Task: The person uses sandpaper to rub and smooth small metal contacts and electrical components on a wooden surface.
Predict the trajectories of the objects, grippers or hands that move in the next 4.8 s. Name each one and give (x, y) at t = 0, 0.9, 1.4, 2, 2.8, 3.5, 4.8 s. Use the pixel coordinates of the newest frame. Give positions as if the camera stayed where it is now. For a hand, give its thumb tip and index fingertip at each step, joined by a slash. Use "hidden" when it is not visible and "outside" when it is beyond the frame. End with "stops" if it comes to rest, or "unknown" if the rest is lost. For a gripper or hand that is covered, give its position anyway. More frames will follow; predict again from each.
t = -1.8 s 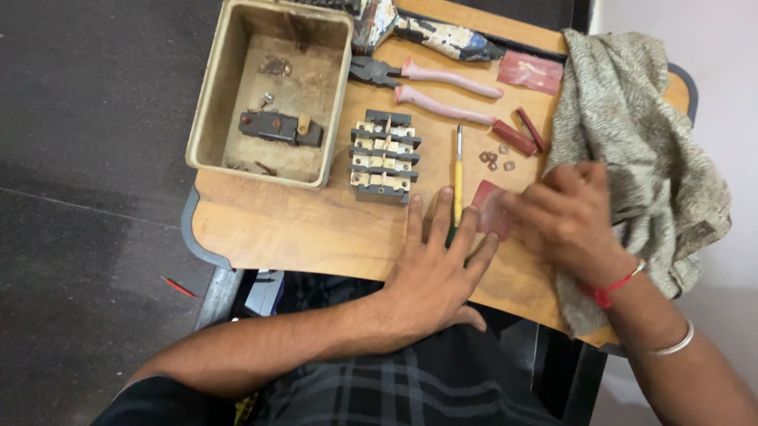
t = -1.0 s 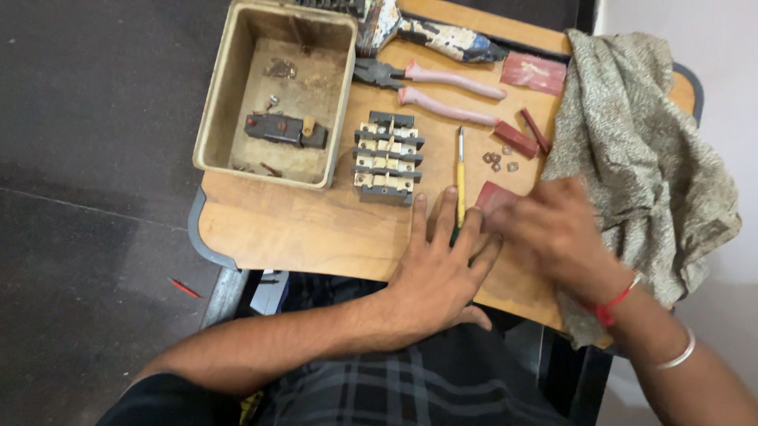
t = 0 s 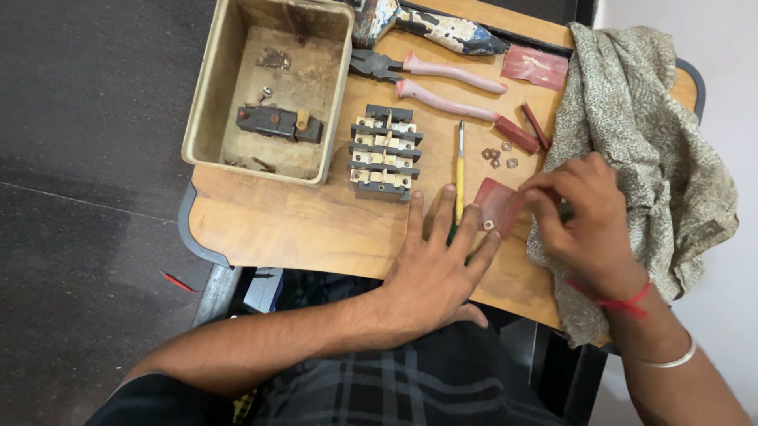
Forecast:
small square metal washer: (488, 224) (483, 227) (498, 205) (494, 205) hidden hidden hidden
right hand: (534, 197)/(529, 193) (490, 233)/(496, 219) (512, 209)/(509, 195) (501, 211)/(502, 199) (495, 222)/(497, 210) (497, 216)/(494, 223) (493, 231)/(490, 221)

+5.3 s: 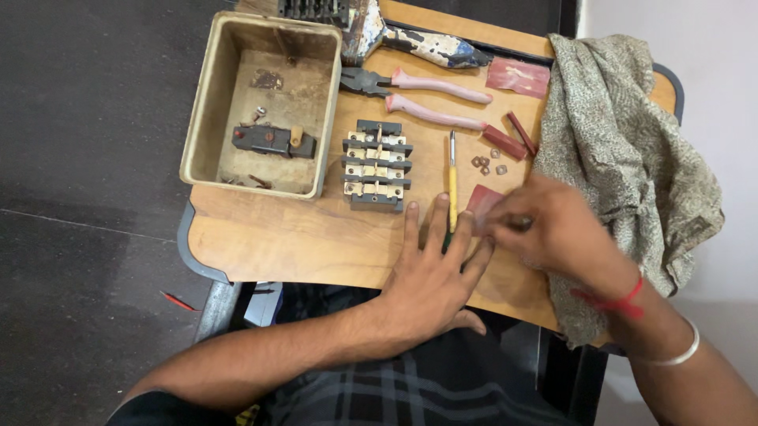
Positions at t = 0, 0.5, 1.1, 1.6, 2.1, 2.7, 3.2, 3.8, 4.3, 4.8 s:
small square metal washer: hidden hidden hidden hidden hidden (527, 192) (538, 190) (543, 210) (547, 221) hidden
grey patterned cloth: (623, 160) (623, 160) (623, 160) (623, 160) (623, 160) (623, 160) (623, 160) (623, 160) (616, 185) (620, 159)
left hand: (482, 332)/(486, 239) (482, 334)/(487, 241) (481, 335)/(487, 241) (485, 334)/(490, 241) (483, 332)/(490, 240) (488, 338)/(486, 242) (519, 319)/(505, 226) (538, 214)/(539, 218) (546, 227)/(546, 226) (556, 240)/(567, 241)
right hand: (493, 231)/(488, 222) (498, 230)/(496, 221) (496, 227)/(494, 225) (504, 216)/(501, 205) (510, 208)/(508, 196) (541, 189)/(533, 197) (556, 185)/(554, 200) (567, 208)/(549, 216) (573, 299)/(581, 291) (563, 248)/(569, 231)

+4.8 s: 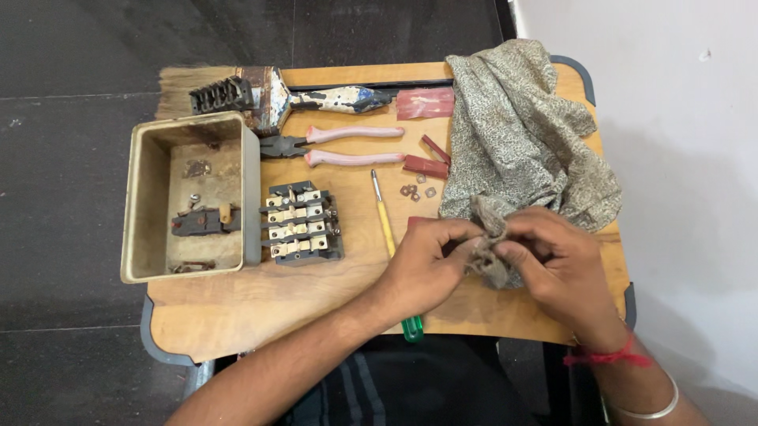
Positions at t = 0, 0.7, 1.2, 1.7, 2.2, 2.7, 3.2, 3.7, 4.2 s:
small square metal washer: hidden hidden hidden hidden hidden (473, 261) (465, 247) (481, 239) hidden
left hand: (483, 244)/(495, 242) (486, 259)/(487, 246) (487, 252)/(488, 234) (501, 255)/(494, 240) (490, 248)/(493, 242) (463, 261)/(474, 253) (453, 260)/(466, 255) (440, 275)/(452, 270) (329, 391)/(314, 344)
right hand: (498, 248)/(499, 231) (512, 233)/(527, 240) (507, 253)/(505, 243) (515, 245)/(521, 236) (530, 245)/(533, 231) (569, 279)/(582, 256) (476, 256)/(473, 245) (494, 241)/(484, 244) (492, 242)/(493, 246)

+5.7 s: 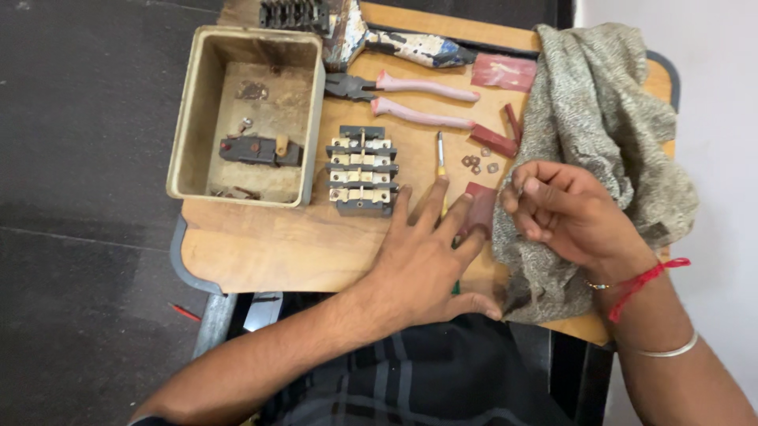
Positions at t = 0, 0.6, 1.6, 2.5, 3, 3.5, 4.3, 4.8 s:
left hand: (495, 315)/(477, 232) (496, 313)/(470, 227) (486, 334)/(464, 218) (475, 337)/(466, 221) (474, 337)/(463, 225) (475, 338)/(465, 224) (472, 338)/(460, 231) (472, 339)/(466, 224)
right hand: (526, 186)/(517, 192) (525, 187)/(516, 177) (485, 216)/(480, 206) (491, 228)/(503, 221) (475, 225)/(493, 223) (480, 217)/(496, 222) (484, 230)/(503, 230) (481, 207)/(491, 215)

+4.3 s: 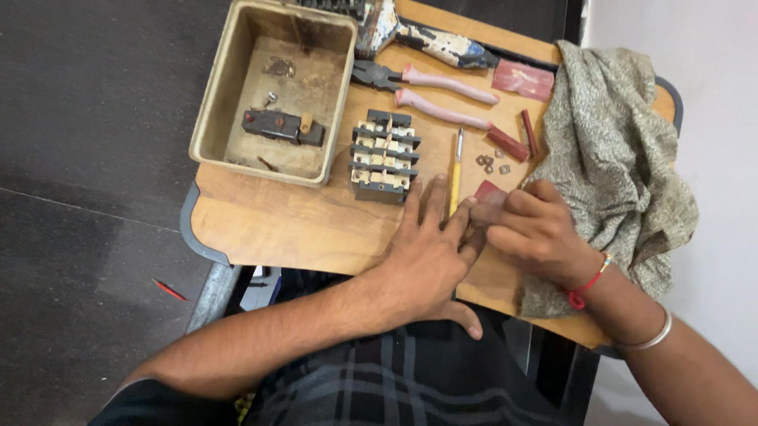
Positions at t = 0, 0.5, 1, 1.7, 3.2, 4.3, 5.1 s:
small square metal washer: hidden hidden hidden hidden (592, 214) (532, 227) (527, 206)
left hand: (473, 337)/(469, 231) (474, 338)/(476, 225) (477, 337)/(478, 224) (479, 335)/(478, 225) (481, 341)/(478, 230) (523, 253)/(516, 215) (505, 268)/(506, 213)
right hand: (493, 232)/(512, 234) (492, 210)/(502, 217) (495, 219)/(517, 229) (489, 218)/(511, 219) (607, 219)/(608, 218) (554, 226)/(612, 241) (538, 211)/(540, 201)

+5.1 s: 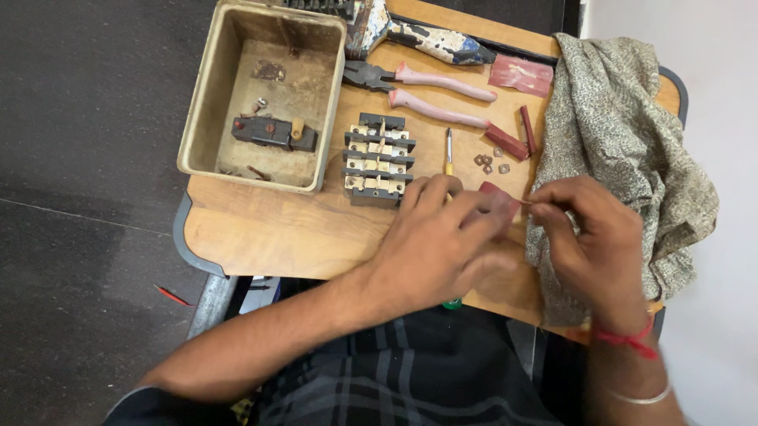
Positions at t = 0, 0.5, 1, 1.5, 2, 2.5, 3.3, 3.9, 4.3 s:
left hand: (503, 267)/(503, 211) (492, 319)/(473, 228) (488, 329)/(473, 219) (489, 332)/(476, 223) (487, 346)/(479, 223) (479, 302)/(479, 227) (478, 310)/(475, 229) stops
right hand: (537, 207)/(539, 197) (493, 219)/(498, 207) (491, 220)/(497, 210) (492, 212)/(496, 202) (492, 213)/(495, 202) (496, 214)/(498, 203) (490, 216)/(496, 208) (491, 210)/(498, 201) (487, 212)/(493, 201)

